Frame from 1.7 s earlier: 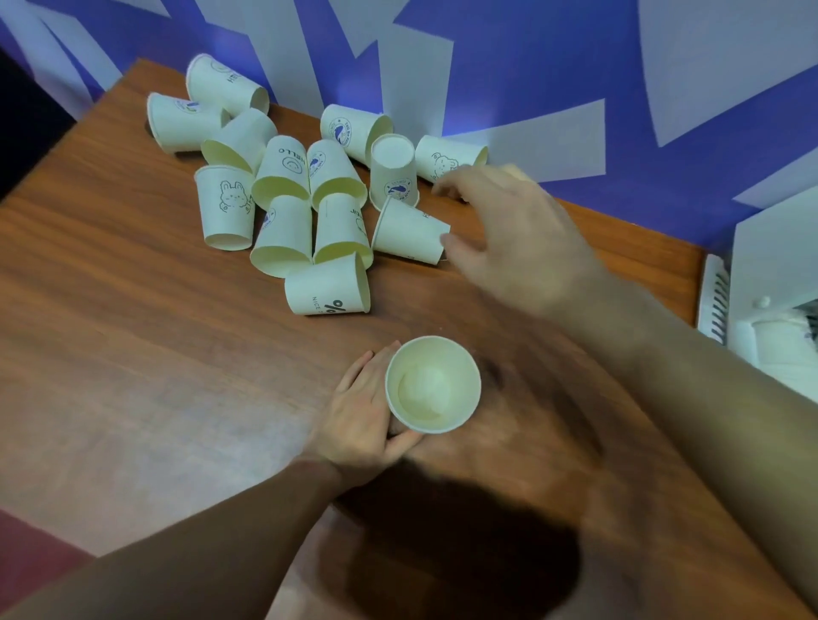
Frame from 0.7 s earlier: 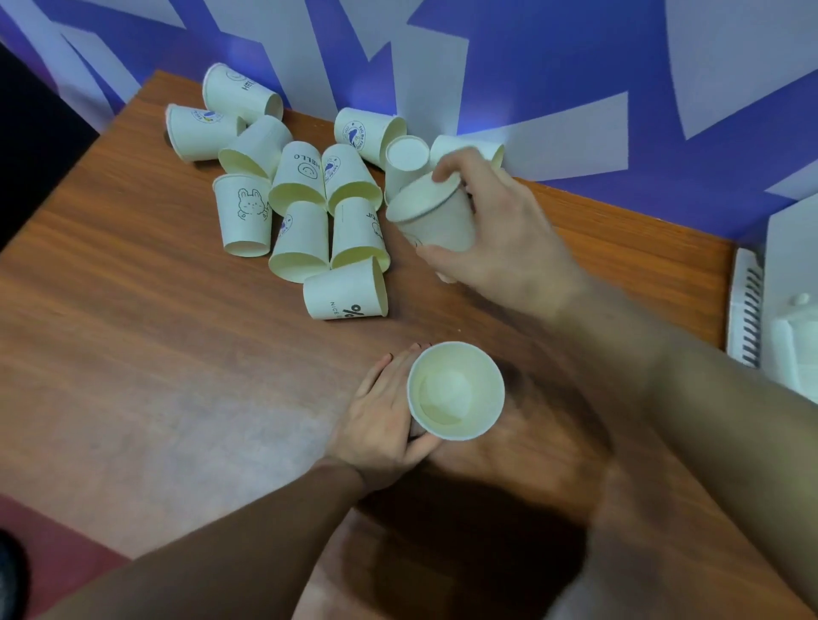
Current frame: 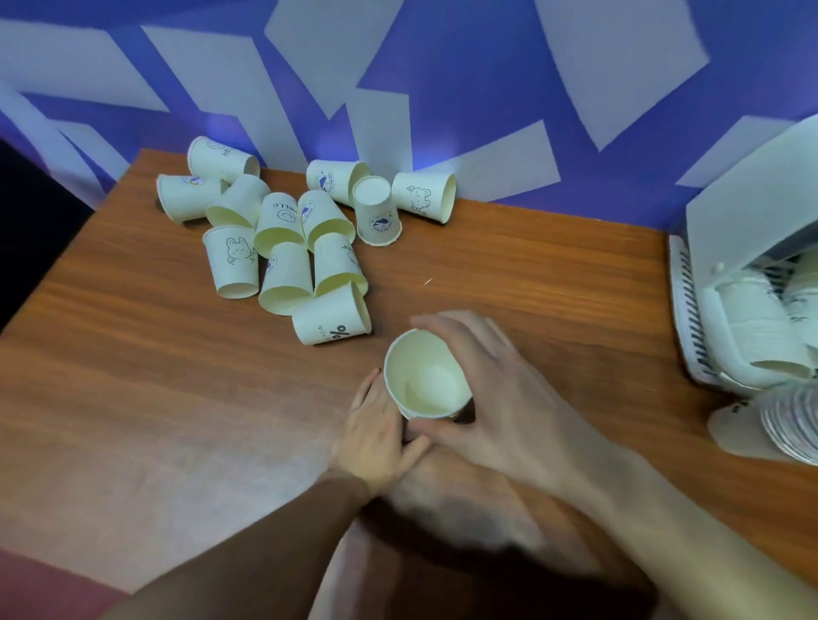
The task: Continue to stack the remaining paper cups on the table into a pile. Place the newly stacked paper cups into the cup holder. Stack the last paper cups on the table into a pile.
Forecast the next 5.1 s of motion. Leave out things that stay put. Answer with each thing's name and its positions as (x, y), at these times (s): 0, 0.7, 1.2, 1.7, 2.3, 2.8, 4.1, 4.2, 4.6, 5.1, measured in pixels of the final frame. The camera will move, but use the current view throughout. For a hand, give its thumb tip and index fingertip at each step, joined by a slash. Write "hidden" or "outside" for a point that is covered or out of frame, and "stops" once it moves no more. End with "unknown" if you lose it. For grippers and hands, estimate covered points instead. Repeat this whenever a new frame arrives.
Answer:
stack of white paper cups: (422, 399) (408, 387) (483, 373) (736, 455) outside outside (798, 494) (798, 494) (798, 494) hidden
paper cup with percent sign: (332, 316) (332, 316) (332, 316) (332, 316) (332, 316) (332, 316) (332, 316) (332, 316) (318, 317) (350, 326)
left hand: (425, 431)/(413, 396) (422, 431)/(414, 392) (437, 423)/(416, 377) (435, 425)/(416, 387) (702, 528)/(669, 447) (656, 520)/(633, 438) (93, 282)/(86, 219) (96, 276)/(93, 217) (171, 326)/(184, 279) (241, 354)/(241, 322)
right hand: (414, 425)/(412, 322) (413, 425)/(413, 333) (475, 405)/(505, 312) (714, 497)/outside outside outside (195, 236)/(223, 166) (186, 243)/(214, 180) (256, 308)/(269, 259) (347, 355)/(329, 298)

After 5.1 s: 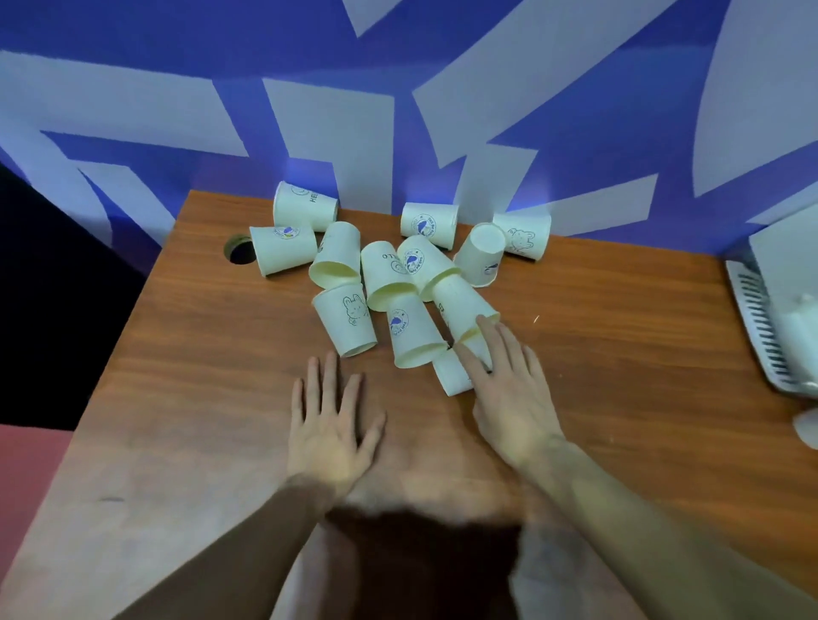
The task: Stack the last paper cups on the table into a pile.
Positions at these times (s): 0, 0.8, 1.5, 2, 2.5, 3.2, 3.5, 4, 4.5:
paper cup with percent sign: (456, 368) (437, 427) (432, 457) (448, 455) (448, 455) (421, 447) (425, 444) hidden hidden
paper cup with cartoon drawing: (463, 304) (463, 304) (463, 304) (475, 301) (491, 363) (445, 432) (437, 425) stops
left hand: (377, 415)/(356, 378) (377, 413)/(355, 370) (377, 415)/(355, 371) (379, 418)/(359, 372) (443, 516)/(411, 420) (448, 453)/(426, 399) (450, 450)/(423, 387) (459, 446)/(425, 386) (459, 446)/(425, 386)
right hand: (498, 407)/(467, 350) (446, 465)/(443, 406) (410, 506)/(404, 423) (474, 328)/(500, 277) (492, 401)/(511, 340) (438, 473)/(434, 383) (424, 470)/(415, 378) (443, 349)/(437, 303) (421, 364)/(387, 336)

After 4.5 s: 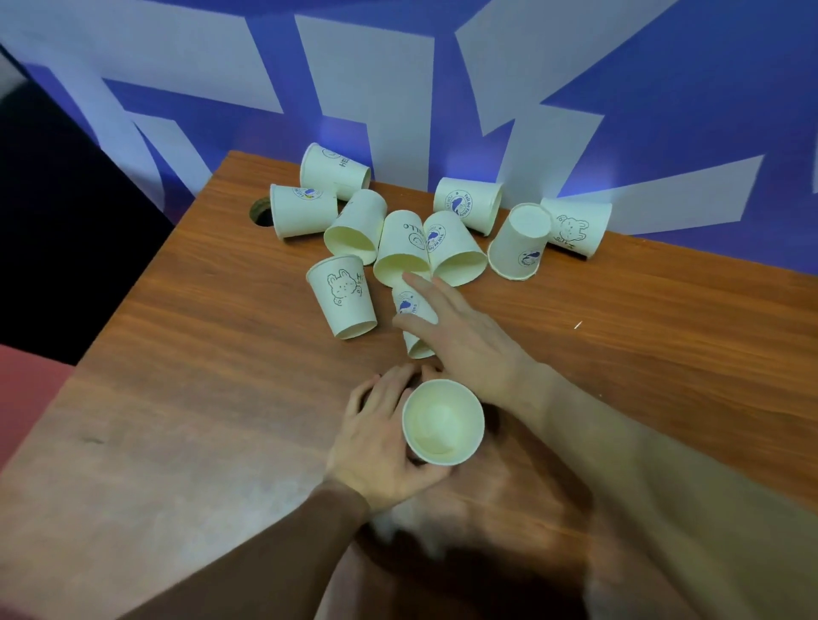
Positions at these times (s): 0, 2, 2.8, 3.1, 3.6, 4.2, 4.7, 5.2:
paper cup with blue logo: (414, 320) (440, 421) (440, 420) (439, 414) (434, 418) hidden hidden hidden
paper cup with blue logo: (520, 240) (520, 240) (534, 270) (558, 272) (458, 364) (445, 419) stops
left hand: (460, 458)/(430, 380) (459, 460)/(427, 383) (456, 458)/(426, 379) (457, 454)/(426, 375) (456, 448)/(429, 384) (445, 450)/(427, 376) (454, 449)/(428, 376) (458, 455)/(423, 380)
right hand: (430, 355)/(396, 317) (430, 347)/(431, 274) (555, 269)/(534, 238) (546, 298)/(577, 244) (439, 434)/(464, 334) (422, 481)/(459, 360) (423, 439)/(435, 358) (447, 285)/(516, 222)

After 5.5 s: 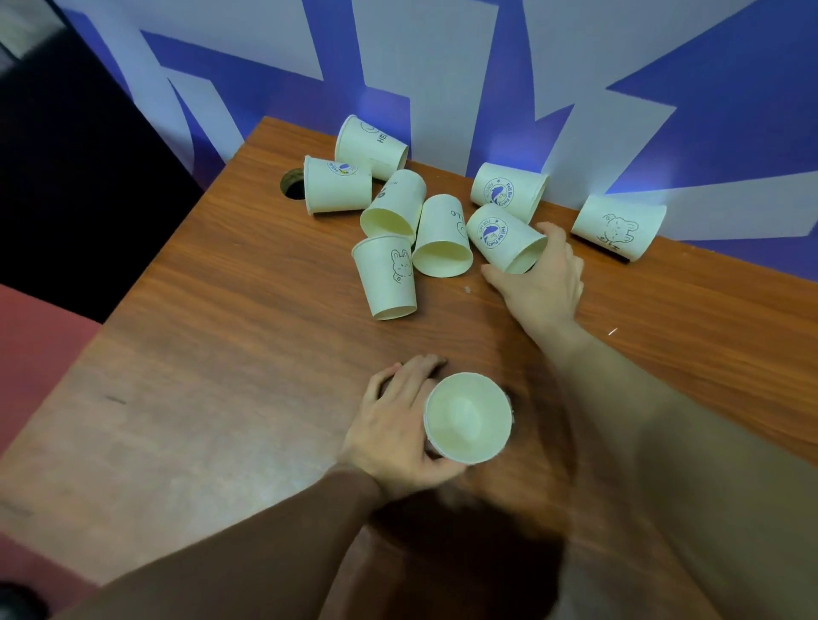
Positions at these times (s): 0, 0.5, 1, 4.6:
paper cup with blue logo: (468, 417) (464, 412) (442, 413) hidden
paper cup with blue logo: (505, 239) (514, 284) (515, 413) hidden
paper cup with HELLO print: (442, 235) (442, 235) (442, 235) (467, 405)
right hand: (482, 266)/(535, 227) (499, 301)/(544, 262) (484, 463)/(498, 345) (451, 355)/(458, 280)

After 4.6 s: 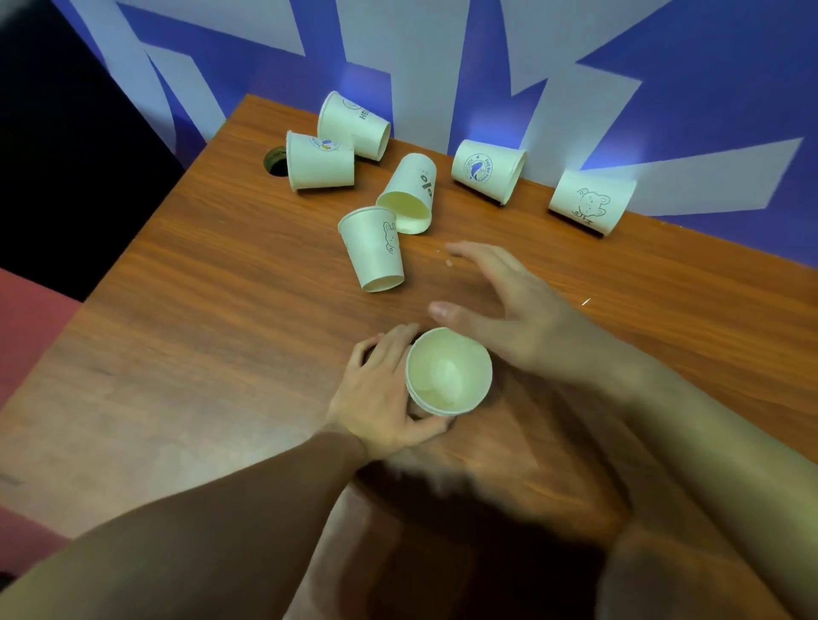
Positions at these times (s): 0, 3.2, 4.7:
paper cup with rabbit drawing: (592, 201) (450, 385) (451, 368)
paper cup with rabbit drawing: (373, 248) (373, 248) (435, 258)
right hand: (428, 310)/(435, 244) (361, 341)/(368, 257) (422, 291)/(448, 203)

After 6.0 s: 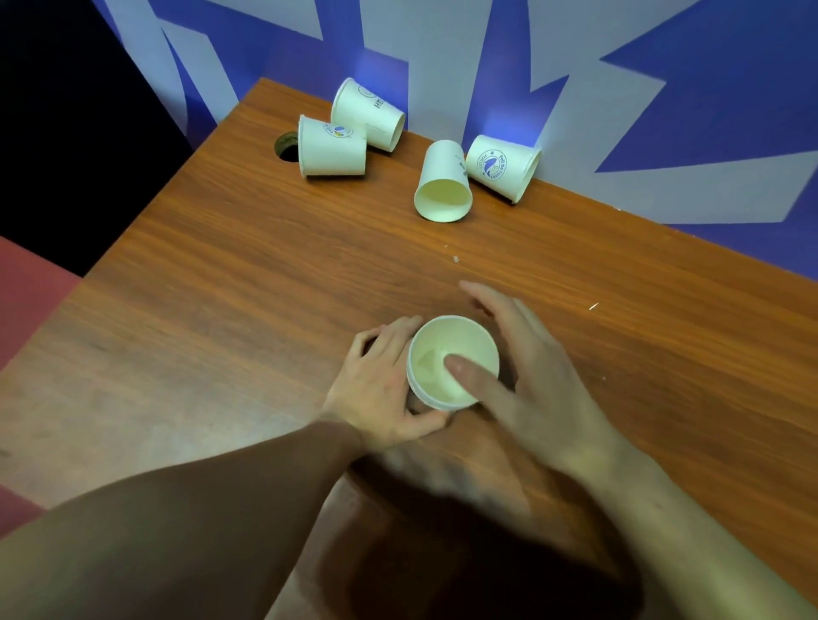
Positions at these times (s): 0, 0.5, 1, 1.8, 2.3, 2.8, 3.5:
paper cup with percent sign: (444, 180) (444, 180) (430, 160) (430, 171) (449, 274) (474, 412) (456, 358)
right hand: (448, 361)/(458, 282) (474, 208)/(445, 145) (477, 211)/(410, 166) (459, 221)/(416, 152) unknown

